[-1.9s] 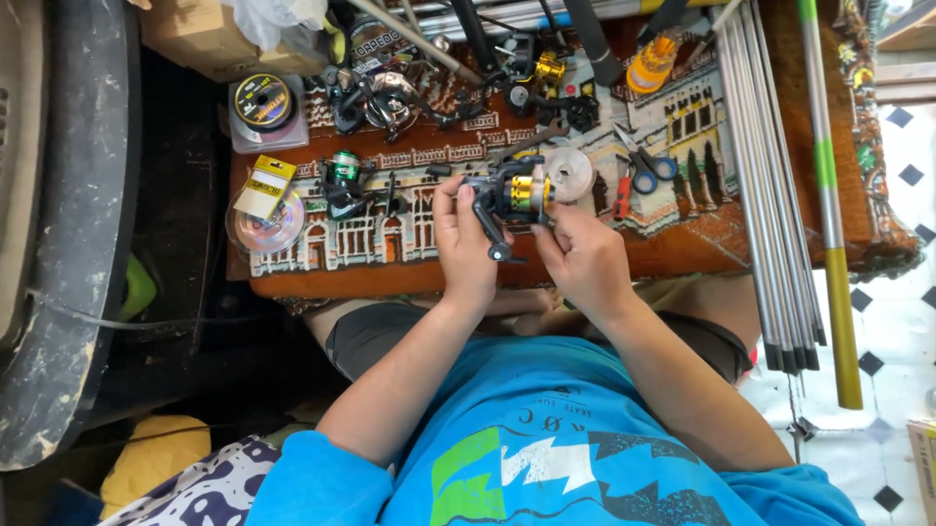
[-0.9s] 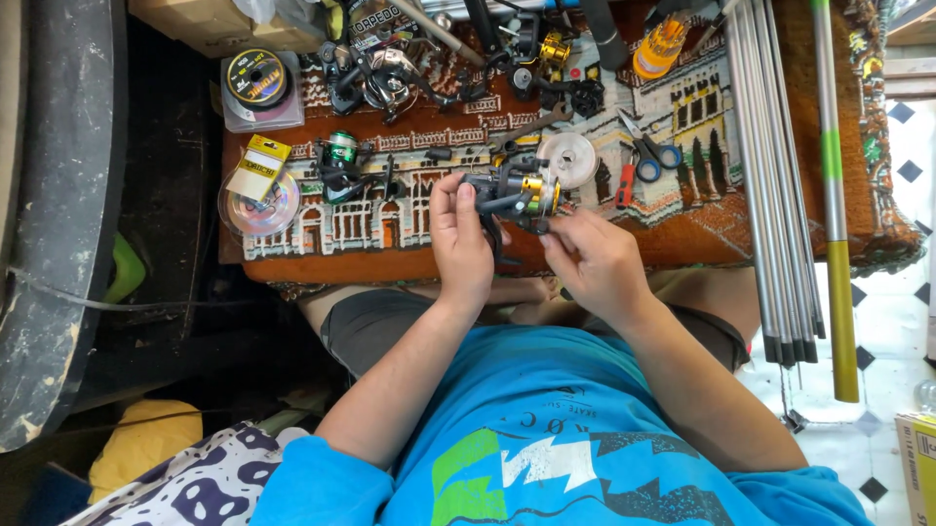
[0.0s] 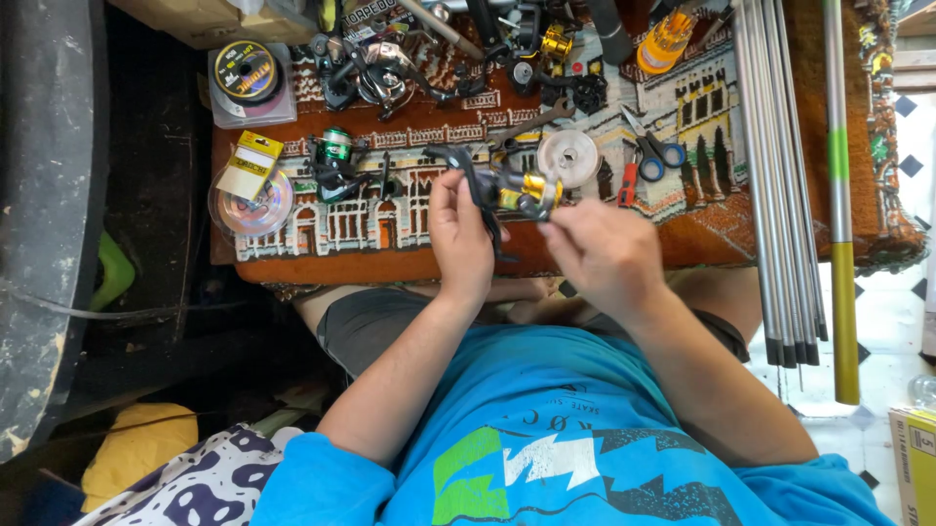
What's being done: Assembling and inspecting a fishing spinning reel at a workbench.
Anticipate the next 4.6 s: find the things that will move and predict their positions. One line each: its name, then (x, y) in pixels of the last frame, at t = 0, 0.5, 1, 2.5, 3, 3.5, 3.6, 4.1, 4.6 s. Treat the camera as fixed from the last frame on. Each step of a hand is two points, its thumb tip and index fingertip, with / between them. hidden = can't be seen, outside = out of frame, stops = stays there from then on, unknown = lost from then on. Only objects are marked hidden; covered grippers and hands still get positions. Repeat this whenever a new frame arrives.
black spinning reel with gold spool: (515, 191) (503, 183) (528, 198) (535, 198) (533, 194) (526, 190) (525, 189) (525, 185) (543, 196)
left hand: (460, 184)/(474, 178) (450, 177)/(466, 166) (474, 186)/(493, 177) (507, 212)/(523, 236) (507, 214)/(524, 231) (492, 208)/(514, 229) (495, 208)/(515, 230) (490, 202)/(512, 223) (511, 208)/(527, 233)
right hand: (551, 221)/(546, 227) (540, 219)/(542, 215) (566, 181)/(567, 181) (589, 181)/(582, 194) (579, 207)/(584, 209) (552, 240)/(556, 235) (566, 231)/(567, 234) (559, 220)/(561, 223) (595, 156)/(598, 172)

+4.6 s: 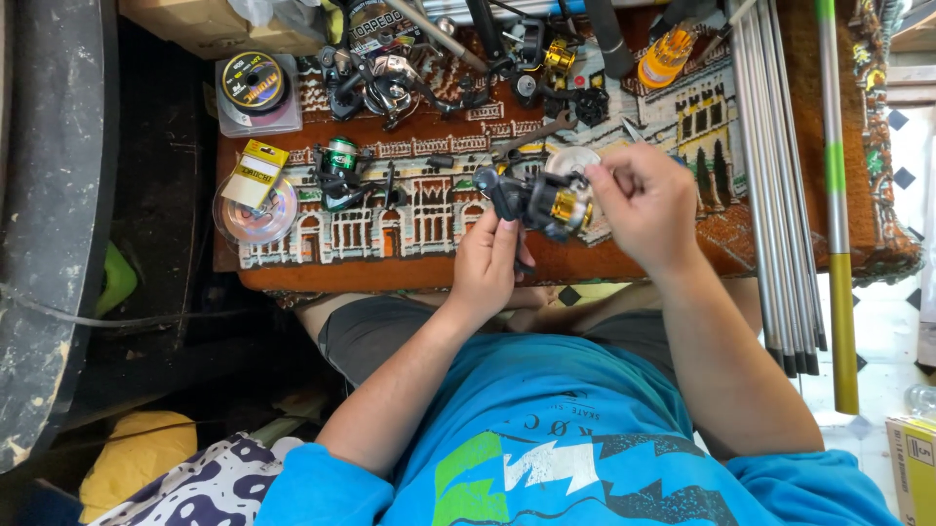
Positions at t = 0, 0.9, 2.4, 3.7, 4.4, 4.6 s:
black spinning reel with gold spool: (541, 203) (526, 179) (530, 187) (539, 196) (522, 184) (536, 191)
left hand: (509, 215)/(525, 240) (500, 202)/(521, 226) (500, 202)/(520, 226) (511, 212)/(527, 236) (496, 201)/(516, 226) (507, 208)/(524, 233)
right hand: (592, 163)/(595, 179) (571, 175)/(567, 174) (566, 207)/(563, 211) (583, 175)/(596, 180) (566, 214)/(566, 219) (585, 168)/(594, 164)

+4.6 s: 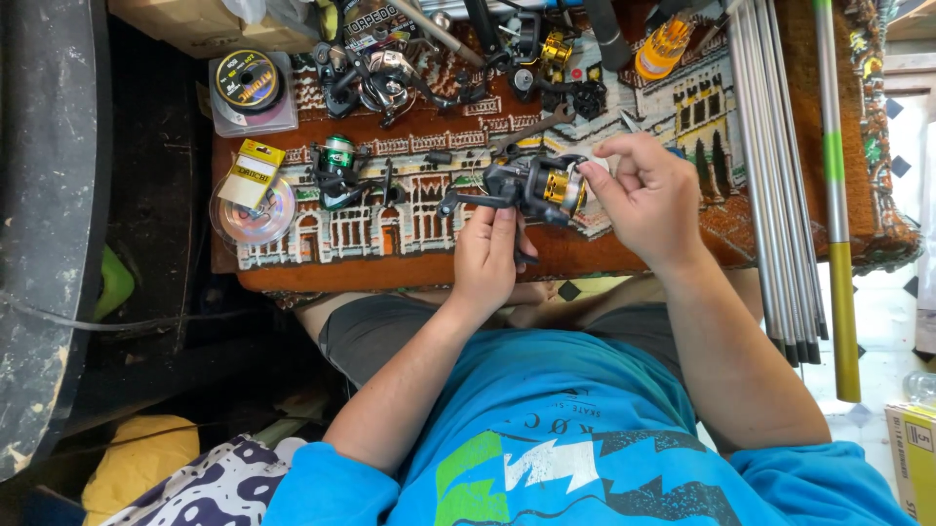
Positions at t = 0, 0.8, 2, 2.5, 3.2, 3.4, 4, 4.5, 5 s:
black spinning reel with gold spool: (535, 187) (533, 181) (532, 164) (526, 157) (526, 160) (536, 169) (526, 166) (523, 164) (531, 178)
left hand: (506, 205)/(523, 230) (512, 201)/(529, 224) (504, 174)/(521, 199) (498, 169)/(518, 197) (499, 176)/(519, 200) (509, 185)/(526, 210) (504, 185)/(524, 209) (500, 177)/(521, 199) (502, 188)/(523, 211)
right hand: (584, 163)/(594, 160) (570, 180)/(576, 174) (576, 162)/(584, 166) (552, 207)/(559, 197) (565, 209)/(566, 208) (593, 146)/(593, 140) (576, 179)/(586, 175) (552, 217)/(555, 212) (561, 211)/(564, 208)

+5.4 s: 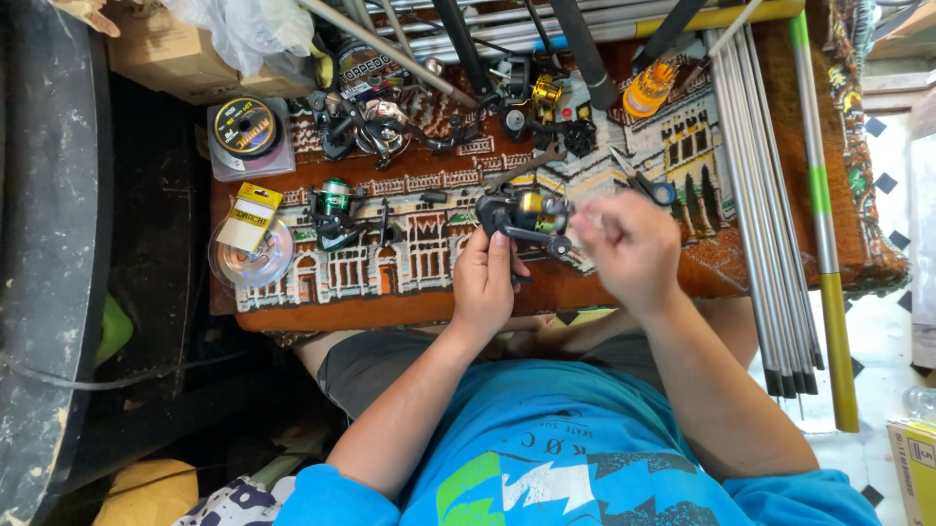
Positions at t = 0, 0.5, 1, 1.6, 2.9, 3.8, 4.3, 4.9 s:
right hand: (572, 219)/(579, 217) (539, 251)/(546, 251) (579, 229)/(590, 197) (546, 253)/(556, 255) (568, 248)/(563, 256) (583, 232)/(590, 230) (546, 259)/(555, 255) (548, 263)/(557, 256)

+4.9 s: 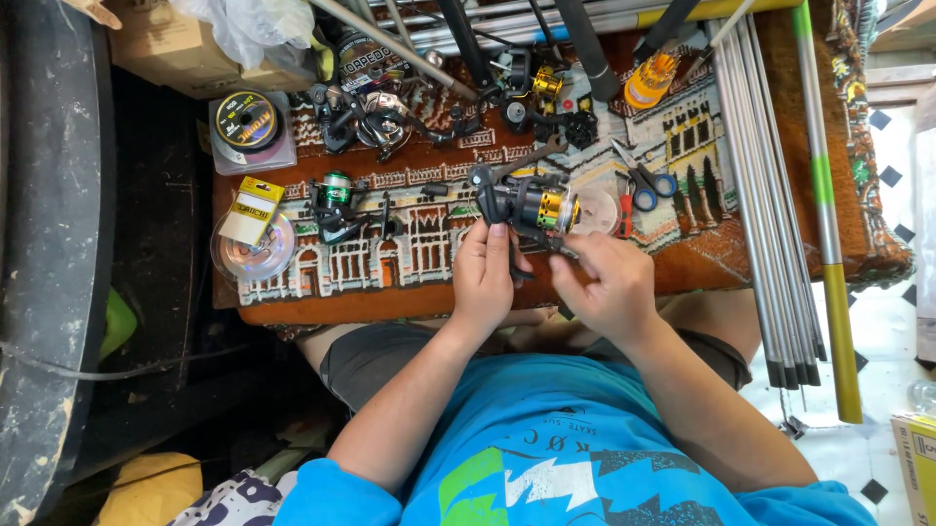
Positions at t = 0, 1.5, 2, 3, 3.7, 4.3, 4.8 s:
left hand: (495, 221)/(516, 246) (514, 230)/(532, 258) (515, 230)/(533, 258) (511, 229)/(532, 254) (505, 224)/(524, 247) (500, 225)/(519, 248) (497, 222)/(517, 245)
right hand: (549, 256)/(558, 249) (621, 178)/(610, 185) (618, 196)/(616, 194) (597, 193)/(599, 204) (585, 198)/(590, 211) (569, 232)/(576, 233) (550, 258)/(554, 246)

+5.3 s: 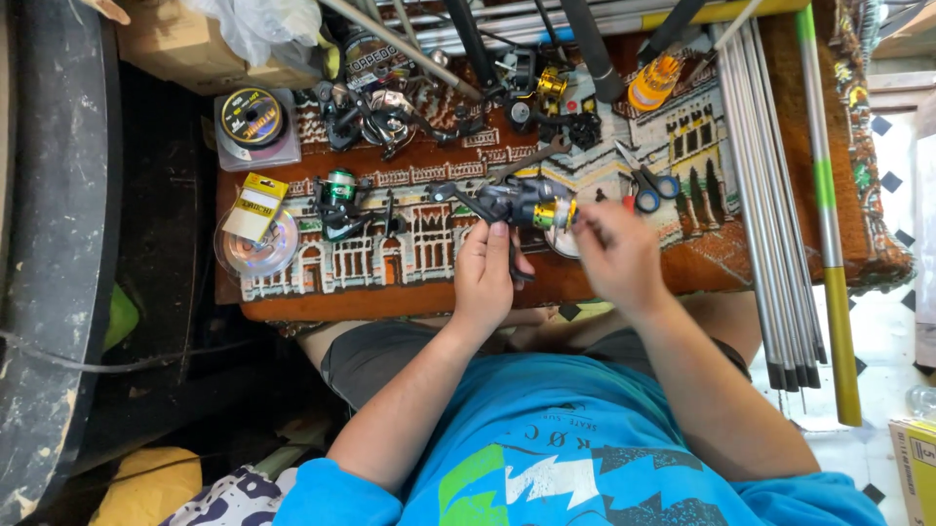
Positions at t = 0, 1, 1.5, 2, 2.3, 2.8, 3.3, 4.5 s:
black spinning reel with gold spool: (526, 206) (529, 208) (530, 210) (536, 216) (527, 207) (523, 201) (553, 224) (533, 216)
left hand: (498, 223)/(518, 247) (508, 225)/(528, 248) (502, 225)/(524, 247) (507, 228)/(527, 252) (504, 222)/(522, 247) (492, 220)/(512, 242) (523, 235)/(539, 261) (505, 229)/(525, 253)
right hand: (574, 222)/(566, 227) (574, 245)/(579, 244) (553, 259)/(565, 252) (585, 216)/(578, 214) (578, 234)/(581, 245) (544, 258)/(546, 253) (617, 199)/(598, 192) (565, 248)/(569, 244)

